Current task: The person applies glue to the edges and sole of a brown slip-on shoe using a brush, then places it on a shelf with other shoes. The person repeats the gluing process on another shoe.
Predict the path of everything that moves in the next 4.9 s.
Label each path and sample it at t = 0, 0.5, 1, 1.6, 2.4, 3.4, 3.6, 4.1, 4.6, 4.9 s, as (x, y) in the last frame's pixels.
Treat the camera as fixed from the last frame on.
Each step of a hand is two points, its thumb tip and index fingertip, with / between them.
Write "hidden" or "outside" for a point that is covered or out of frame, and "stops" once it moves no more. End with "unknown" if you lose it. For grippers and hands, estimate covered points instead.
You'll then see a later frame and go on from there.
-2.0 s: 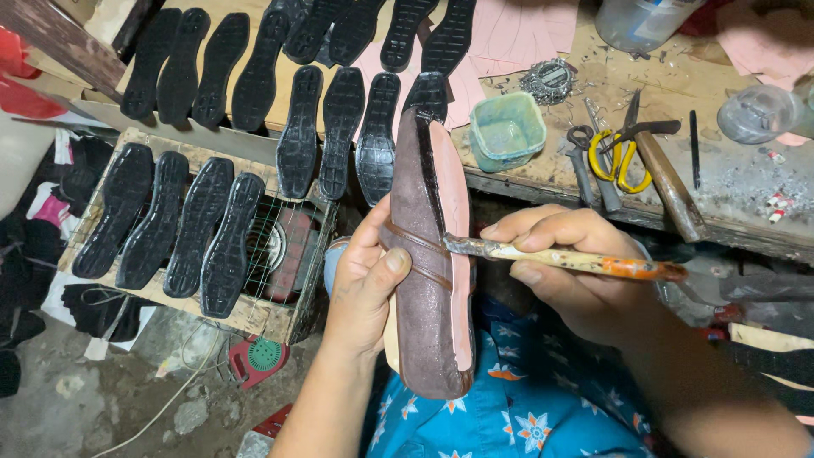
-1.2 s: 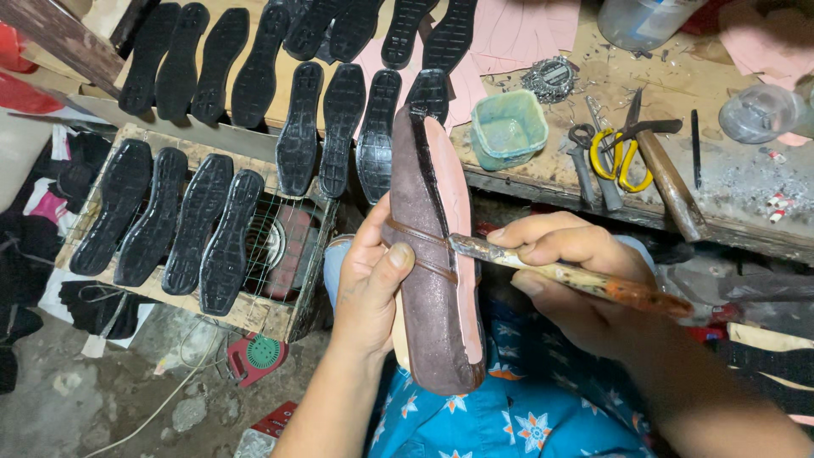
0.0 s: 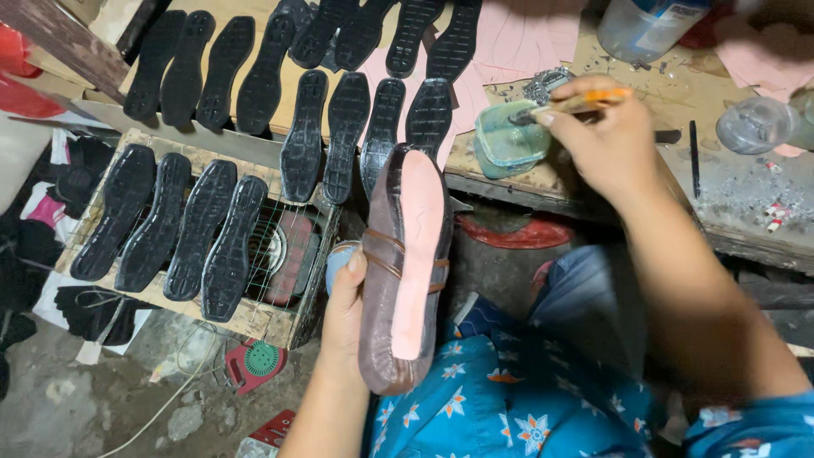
brown slip-on shoe: (404, 268) (383, 250) (414, 244) (445, 245) (433, 239) stops
glue brush with orange-tipped handle: (570, 104) (523, 120) (584, 135) (574, 228) (561, 269) (567, 276) (570, 290) (547, 304) (569, 267) (568, 270)
left hand: (354, 255)/(398, 232) (330, 259)/(384, 239) (367, 262)/(403, 218) (406, 266)/(426, 219) (405, 256)/(407, 215) (410, 264)/(403, 218) (410, 261)/(403, 217) (407, 255)/(397, 216) (413, 264)/(398, 216) (414, 266)/(399, 215)
right hand: (544, 128)/(554, 111) (507, 134)/(517, 118) (570, 134)/(562, 133) (519, 252)/(532, 223) (503, 278)/(517, 252) (511, 285)/(521, 267) (513, 288)/(529, 261) (495, 300)/(511, 279) (517, 283)/(533, 255) (511, 281)/(526, 258)

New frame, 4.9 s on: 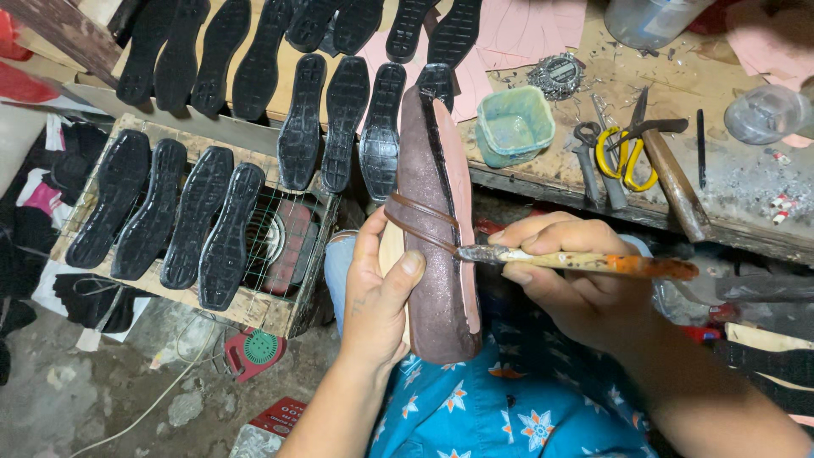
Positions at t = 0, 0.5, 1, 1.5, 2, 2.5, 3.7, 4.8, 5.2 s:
brown slip-on shoe: (435, 226) (423, 229) (402, 225) (408, 221) (440, 206) (434, 207) (425, 203) (420, 199) (434, 201)
glue brush with orange-tipped handle: (576, 262) (595, 148) (514, 110) (583, 105) (582, 226) (579, 253) (587, 292) (572, 326) (567, 280)
left hand: (417, 257)/(402, 204) (395, 250)/(398, 215) (358, 248)/(392, 212) (362, 240)/(402, 207) (408, 232)/(414, 202) (408, 242)/(406, 201) (410, 238)/(395, 203) (403, 229)/(394, 198) (412, 226)/(406, 199)
right hand: (517, 273)/(533, 249) (550, 156)/(567, 138) (502, 129)/(511, 112) (566, 111)/(563, 111) (551, 239)/(555, 216) (545, 258)/(551, 235) (536, 303)/(549, 273) (527, 332)/(538, 299) (530, 287)/(537, 260)

